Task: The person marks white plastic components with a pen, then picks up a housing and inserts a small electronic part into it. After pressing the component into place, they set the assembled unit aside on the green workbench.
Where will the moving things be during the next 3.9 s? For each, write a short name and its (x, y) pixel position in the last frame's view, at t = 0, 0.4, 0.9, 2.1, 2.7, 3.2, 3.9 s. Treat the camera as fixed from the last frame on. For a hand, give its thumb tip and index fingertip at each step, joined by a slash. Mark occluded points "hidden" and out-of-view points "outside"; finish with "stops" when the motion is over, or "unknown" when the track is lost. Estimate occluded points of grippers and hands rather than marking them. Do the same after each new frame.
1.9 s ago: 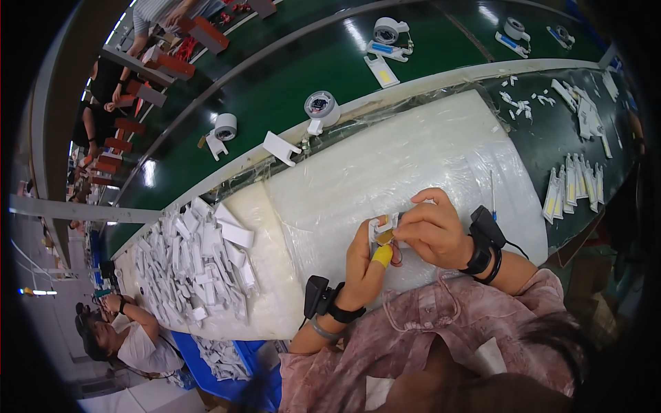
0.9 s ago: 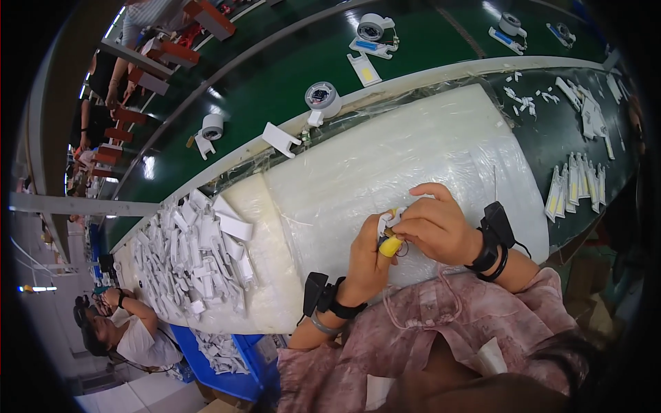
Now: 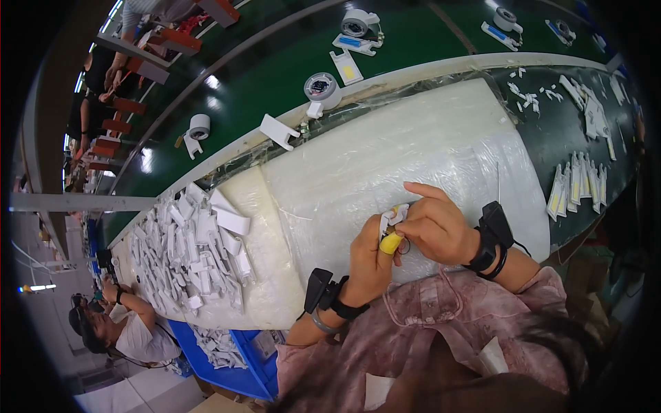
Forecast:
left hand: (394, 230)/(398, 213) (393, 235)/(397, 226) (391, 234)/(395, 214) (406, 251)/(389, 211) (406, 253)/(390, 209) (403, 247)/(393, 212) (394, 241)/(395, 214)

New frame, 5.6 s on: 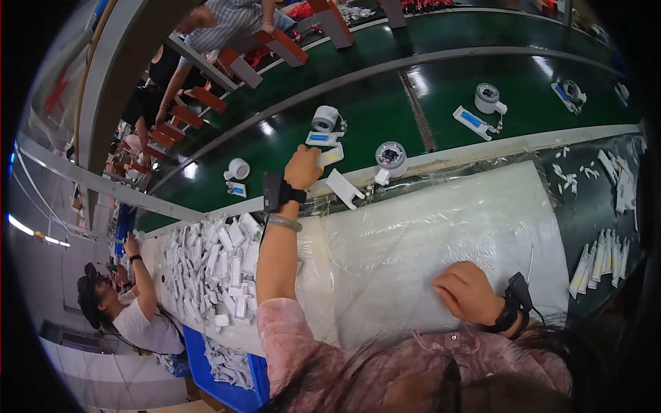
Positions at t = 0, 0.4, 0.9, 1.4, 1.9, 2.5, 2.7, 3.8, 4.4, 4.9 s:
white housing with yellow LED strip: (329, 157) (368, 161) (443, 245) (517, 256) (611, 268) hidden hidden hidden hidden hidden
white fan assembly with blue battery: (325, 126) (325, 126) (325, 126) (325, 126) (325, 126) (275, 143) (279, 137) (430, 275) (440, 287) (434, 284)
left hand: (319, 171)/(318, 154) (353, 179)/(357, 167) (412, 247)/(425, 237) (415, 255)/(431, 257) (371, 225)/(389, 213) (287, 155)/(275, 146) (286, 146)/(277, 142) (424, 271)/(421, 246) (425, 268)/(432, 254) (428, 290)/(436, 266)
right hand: (440, 291)/(438, 286) (446, 276)/(444, 262) (452, 274)/(441, 261) (519, 271)/(509, 264) (603, 280)/(612, 270) (423, 287)/(417, 276) (428, 286)/(423, 276) (446, 291)/(443, 278) (459, 272)/(462, 266) (450, 285)/(452, 281)

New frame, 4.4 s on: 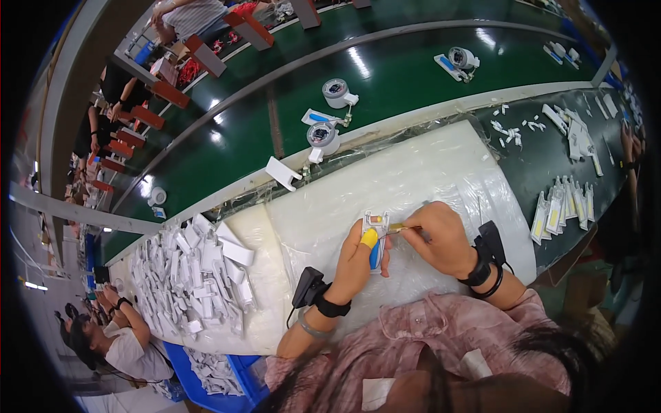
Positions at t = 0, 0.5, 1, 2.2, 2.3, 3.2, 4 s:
white fan assembly with blue battery: (376, 237) (373, 235) (379, 239) (382, 238) (382, 238) (389, 239) (396, 238)
left hand: (372, 233)/(377, 219) (379, 254)/(382, 229) (384, 258)/(388, 233) (382, 254)/(388, 228) (382, 254)/(387, 229) (393, 247)/(393, 229) (397, 245)/(400, 230)
right hand: (406, 231)/(406, 224) (400, 245)/(399, 239) (400, 246)/(399, 242) (402, 248)/(399, 242) (401, 248)/(399, 242) (404, 249)/(402, 244) (406, 244)/(407, 242)

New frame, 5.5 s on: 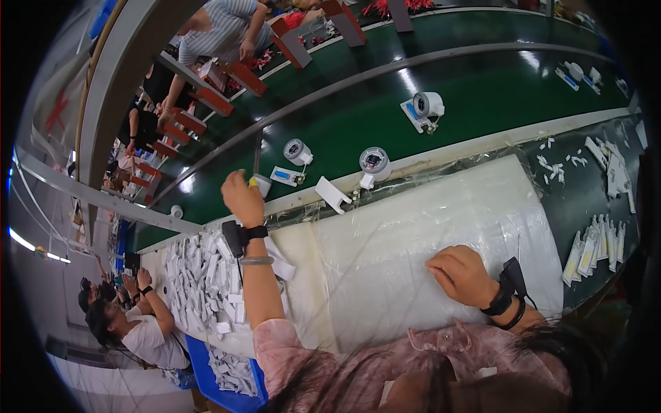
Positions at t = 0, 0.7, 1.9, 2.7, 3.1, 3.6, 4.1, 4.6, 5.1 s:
white fan assembly with blue battery: (258, 186) (211, 227) stops
white fan assembly with blue battery: (293, 162) (275, 165) (416, 273) (428, 257) (432, 260) (431, 262) (432, 262) (432, 259) (424, 170)
left hand: (250, 182)/(242, 171) (271, 175)/(269, 172) (409, 264)/(415, 255) (424, 270)/(434, 245) (430, 273)/(437, 255) (428, 277)/(435, 255) (434, 271)/(438, 250) (429, 261)/(435, 255) (377, 165)/(369, 144)
right hand: (434, 270)/(432, 266) (415, 275)/(413, 266) (428, 293)/(422, 290) (446, 268)/(446, 263) (445, 267)/(446, 262) (446, 265)/(447, 263) (448, 266)/(446, 262) (443, 265)/(445, 259) (443, 260)/(442, 249)

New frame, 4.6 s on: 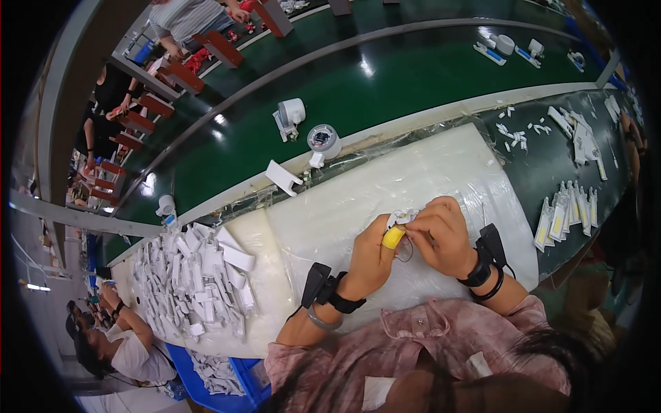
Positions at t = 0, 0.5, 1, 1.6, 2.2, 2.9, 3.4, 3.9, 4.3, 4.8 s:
white fan assembly with blue battery: (399, 223) (382, 131) (385, 109) stops
white fan assembly with round head: (308, 158) (308, 158) (307, 158) (376, 236) (369, 228) (388, 217) (400, 224) (400, 226) (401, 229) (403, 223)
left hand: (396, 229)/(401, 223) (332, 137)/(324, 117) (290, 193)/(285, 174) (394, 259)/(400, 235) (370, 239)/(378, 215) (387, 225)/(394, 202) (396, 243)/(405, 212) (395, 241)/(404, 214) (406, 239)/(406, 212) (401, 227)/(407, 213)
right hand: (411, 232)/(412, 225) (411, 227)/(407, 215) (406, 229)/(400, 219) (394, 245)/(388, 231) (401, 260)/(386, 258) (417, 219)/(418, 211) (417, 231)/(417, 226) stops

